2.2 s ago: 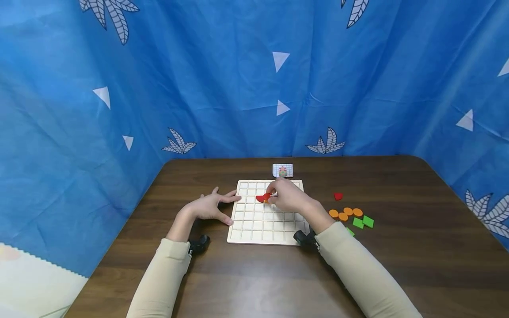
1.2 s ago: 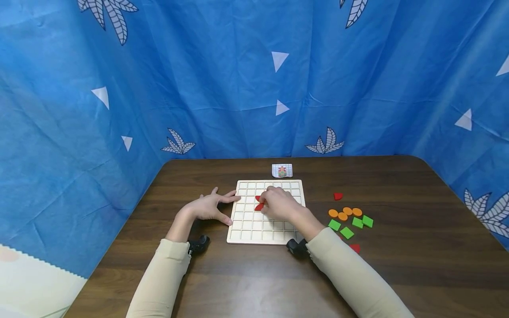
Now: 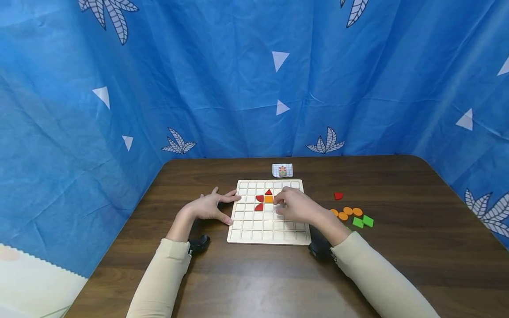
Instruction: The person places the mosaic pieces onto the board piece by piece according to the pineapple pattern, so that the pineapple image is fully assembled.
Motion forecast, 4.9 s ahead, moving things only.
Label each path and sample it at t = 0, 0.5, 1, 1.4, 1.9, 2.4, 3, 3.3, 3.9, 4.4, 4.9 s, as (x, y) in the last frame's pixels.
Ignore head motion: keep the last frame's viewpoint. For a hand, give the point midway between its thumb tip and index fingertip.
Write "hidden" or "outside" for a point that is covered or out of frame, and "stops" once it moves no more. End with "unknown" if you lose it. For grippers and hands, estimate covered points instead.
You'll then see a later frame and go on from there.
orange round tile: (358, 212) (358, 212) (358, 212) (358, 212) (358, 212) (357, 211) (359, 212) (361, 214) (360, 213) (333, 200) (306, 194)
right hand: (275, 211) (305, 210) (335, 207) (357, 207) (360, 211) (358, 213) (358, 215) (360, 216) (359, 216) (334, 204) (306, 197)

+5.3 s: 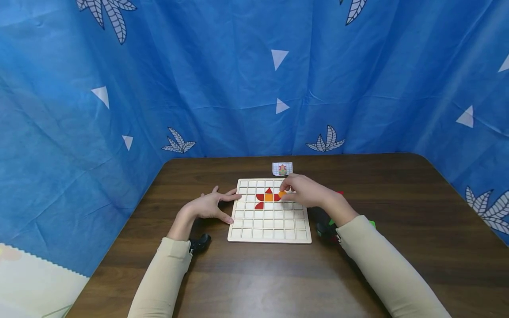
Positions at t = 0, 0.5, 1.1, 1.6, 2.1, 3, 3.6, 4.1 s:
orange round tile: (282, 194) (269, 203) stops
right hand: (281, 198) (267, 206) (270, 207) (295, 200) (322, 197) (341, 196) (342, 197) (345, 200)

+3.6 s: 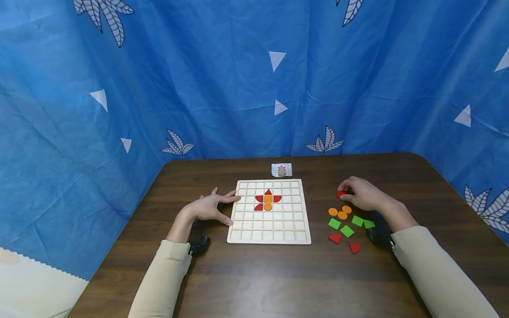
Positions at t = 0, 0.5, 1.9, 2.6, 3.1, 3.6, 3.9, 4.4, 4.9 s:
red quarter-circle tile: (340, 193) (344, 197) (309, 199) (312, 208) (312, 207) (312, 207) (316, 214) (317, 215) (312, 224)
right hand: (342, 197) (344, 201) (309, 202) (311, 208) (311, 211) (311, 210) (310, 210) (318, 217) (315, 223)

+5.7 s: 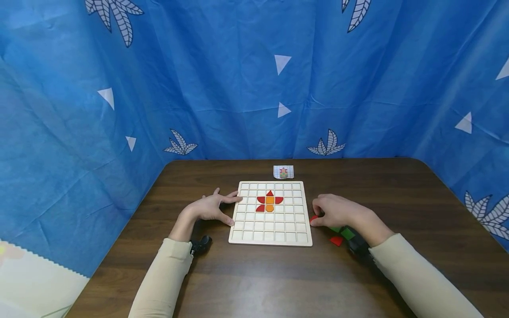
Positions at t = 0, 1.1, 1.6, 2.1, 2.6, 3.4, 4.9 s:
red quarter-circle tile: (313, 218) (309, 208) (289, 202) (279, 204) (279, 207) stops
right hand: (315, 224) (309, 214) (286, 207) (277, 209) (277, 211) (282, 212) (347, 215)

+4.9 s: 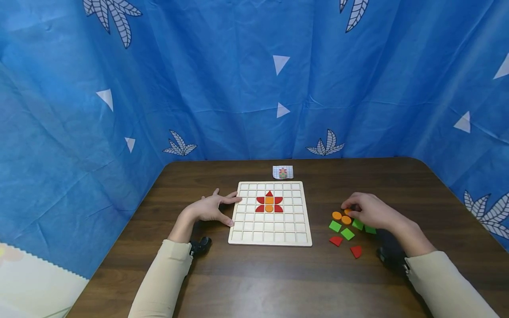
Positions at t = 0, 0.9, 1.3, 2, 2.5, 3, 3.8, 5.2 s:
orange round tile: (348, 212) (346, 209) (328, 205) (288, 203) (262, 212) (259, 216) stops
right hand: (346, 215) (344, 212) (327, 207) (286, 207) (260, 216) (257, 219) (271, 218) (346, 220)

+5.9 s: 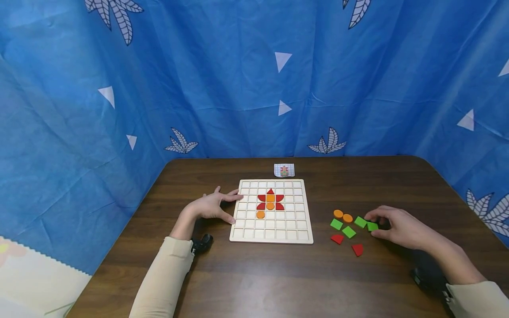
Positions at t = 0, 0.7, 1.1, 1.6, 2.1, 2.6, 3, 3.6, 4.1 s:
green square tile: (372, 227) (360, 218) (339, 214) (314, 208) (288, 207) (272, 214) stops
right hand: (369, 230) (357, 223) (337, 218) (311, 212) (285, 212) (270, 217) (268, 220) (272, 218) (293, 217)

